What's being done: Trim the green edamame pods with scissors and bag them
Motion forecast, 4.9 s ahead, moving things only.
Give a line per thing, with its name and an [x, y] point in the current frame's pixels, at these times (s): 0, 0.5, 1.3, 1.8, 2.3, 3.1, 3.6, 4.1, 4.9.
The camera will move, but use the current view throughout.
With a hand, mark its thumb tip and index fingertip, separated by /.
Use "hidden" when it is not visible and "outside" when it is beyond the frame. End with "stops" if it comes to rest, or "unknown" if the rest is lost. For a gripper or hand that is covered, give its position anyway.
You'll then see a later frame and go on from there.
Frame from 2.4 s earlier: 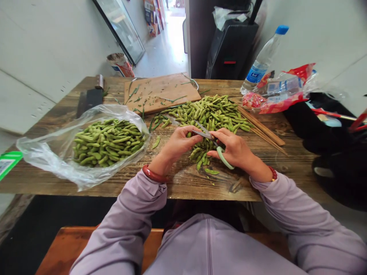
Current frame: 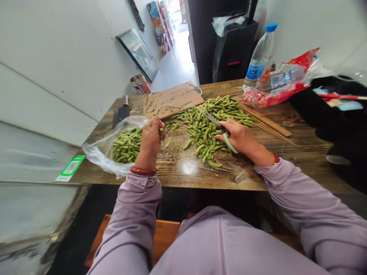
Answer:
scissors with pale green handles: [222, 130] [219, 131] [216, 131] [220, 132] [219, 131] [218, 131] [216, 135] [213, 138] [213, 139]
handful of green edamame pods: hidden hidden hidden [183, 133] [189, 134] [190, 134] [192, 132] [193, 138] [194, 137]
left hand: [161, 115]/[162, 128] [147, 129]/[149, 134] [185, 143]/[185, 141] [186, 131]/[186, 126] [193, 136]/[195, 134] [194, 137]/[195, 136] [197, 132]/[195, 131] [201, 134]/[198, 133] [207, 137]/[208, 138]
right hand: [217, 136]/[217, 125] [215, 139]/[216, 129] [215, 138]/[214, 128] [215, 137]/[215, 126] [216, 138]/[215, 128] [216, 139]/[215, 129] [214, 142]/[211, 131] [210, 147]/[207, 133] [210, 149]/[206, 134]

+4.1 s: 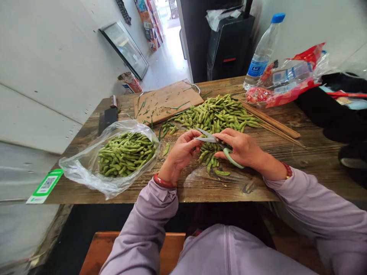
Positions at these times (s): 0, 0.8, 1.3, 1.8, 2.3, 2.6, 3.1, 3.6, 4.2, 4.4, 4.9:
scissors with pale green handles: [218, 143] [218, 144] [217, 146] [217, 143] [218, 142] [217, 143] [218, 144] [225, 136] [221, 138] [222, 136] [222, 140]
handful of green edamame pods: [197, 145] [197, 144] [198, 144] [196, 142] [196, 144] [199, 146] [200, 146] [186, 141] [196, 139] [190, 137] [186, 141]
left hand: [206, 141]/[201, 138] [214, 143]/[213, 144] [213, 145]/[213, 145] [205, 141]/[204, 141] [204, 137]/[201, 136] [208, 138]/[204, 137] [209, 140]/[206, 140] [192, 129]/[189, 133] [201, 143]/[200, 142] [197, 137]/[195, 137] [195, 144]/[193, 145]
right hand: [215, 154]/[211, 138] [214, 155]/[210, 139] [214, 157]/[211, 143] [215, 152]/[213, 138] [214, 154]/[212, 136] [213, 154]/[212, 137] [214, 153]/[212, 139] [219, 145]/[218, 133] [218, 146]/[216, 134] stops

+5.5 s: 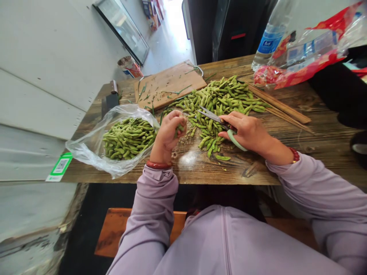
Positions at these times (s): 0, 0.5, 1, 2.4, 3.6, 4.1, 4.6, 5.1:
handful of green edamame pods: [179, 128] [183, 124] hidden hidden [191, 125] [193, 125] [194, 125] [187, 130]
left hand: [187, 120]/[182, 120] [192, 124]/[189, 127] [190, 133]/[192, 133] [198, 128]/[201, 125] [198, 127]/[199, 127] [206, 143]/[203, 143] [203, 125]/[199, 129] [199, 119]/[195, 120]

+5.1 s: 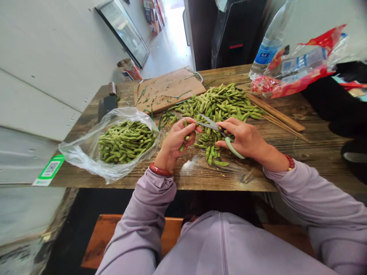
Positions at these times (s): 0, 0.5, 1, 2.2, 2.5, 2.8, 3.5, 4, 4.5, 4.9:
scissors with pale green handles: [221, 131] [221, 133] [221, 133] [225, 124] [226, 123] [225, 125] [228, 123] [227, 124] stops
handful of green edamame pods: [186, 135] [196, 142] [193, 140] hidden hidden hidden hidden hidden hidden hidden
handful of green edamame pods: hidden hidden hidden hidden hidden hidden hidden [199, 128] [190, 119] [187, 124]
left hand: [199, 125]/[195, 125] [209, 128]/[206, 131] [208, 128]/[202, 130] [137, 128]/[135, 124] [203, 159]/[200, 153] [218, 157]/[216, 153] [203, 122]/[204, 124] [204, 129]/[205, 131] [191, 120]/[189, 117] [191, 116]/[191, 116]
right hand: [218, 142]/[215, 127] [214, 145]/[213, 127] [215, 142]/[214, 131] [221, 134]/[221, 122] [222, 133]/[221, 121] [222, 133]/[221, 123] [223, 131]/[222, 118] [223, 132]/[221, 121] stops

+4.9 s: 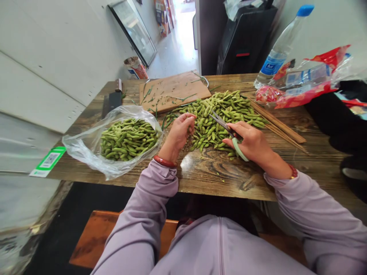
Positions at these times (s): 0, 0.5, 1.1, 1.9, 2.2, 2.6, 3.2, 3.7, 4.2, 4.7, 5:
handful of green edamame pods: [191, 126] [196, 124] [199, 125] [202, 128] [205, 131] [207, 132] [204, 130] [204, 129] [207, 130] [208, 134] [204, 130]
left hand: [195, 119]/[195, 119] [200, 127]/[201, 127] [205, 118]/[205, 121] [211, 121]/[208, 124] [215, 126]/[211, 128] [217, 126]/[213, 131] [214, 124]/[209, 127] [214, 124]/[209, 127] [218, 131]/[216, 132] [219, 133]/[217, 134] [211, 128]/[210, 128]
right hand: [224, 140]/[224, 128] [223, 140]/[222, 128] [223, 140]/[222, 127] [222, 141]/[221, 128] [220, 144]/[220, 129] [219, 143]/[220, 130] [219, 144]/[219, 132] [220, 144]/[219, 131] [219, 146]/[219, 130] [219, 146]/[218, 133] [221, 142]/[221, 131]

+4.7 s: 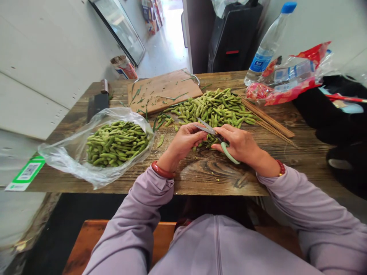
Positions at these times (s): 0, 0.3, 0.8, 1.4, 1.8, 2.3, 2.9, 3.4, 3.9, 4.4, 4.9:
handful of green edamame pods: [200, 134] [196, 130] [186, 125] [190, 130] [193, 129] [191, 128] [187, 125] [185, 129] [189, 126] [194, 131] [190, 131]
left hand: [211, 133]/[209, 134] [203, 128]/[202, 128] [187, 125]/[193, 125] [195, 132]/[197, 132] [206, 130]/[204, 131] [202, 126]/[200, 128] [188, 125]/[193, 124] [188, 135]/[187, 134] [199, 127]/[194, 126] [207, 132]/[203, 132] [200, 126]/[195, 125]
right hand: [212, 146]/[211, 132] [214, 142]/[213, 130] [215, 139]/[215, 128] [216, 140]/[215, 129] [215, 143]/[213, 129] [215, 142]/[213, 130] [216, 140]/[214, 128] [216, 141]/[214, 129] [216, 140]/[214, 127] [214, 142]/[212, 129] [214, 143]/[212, 128]

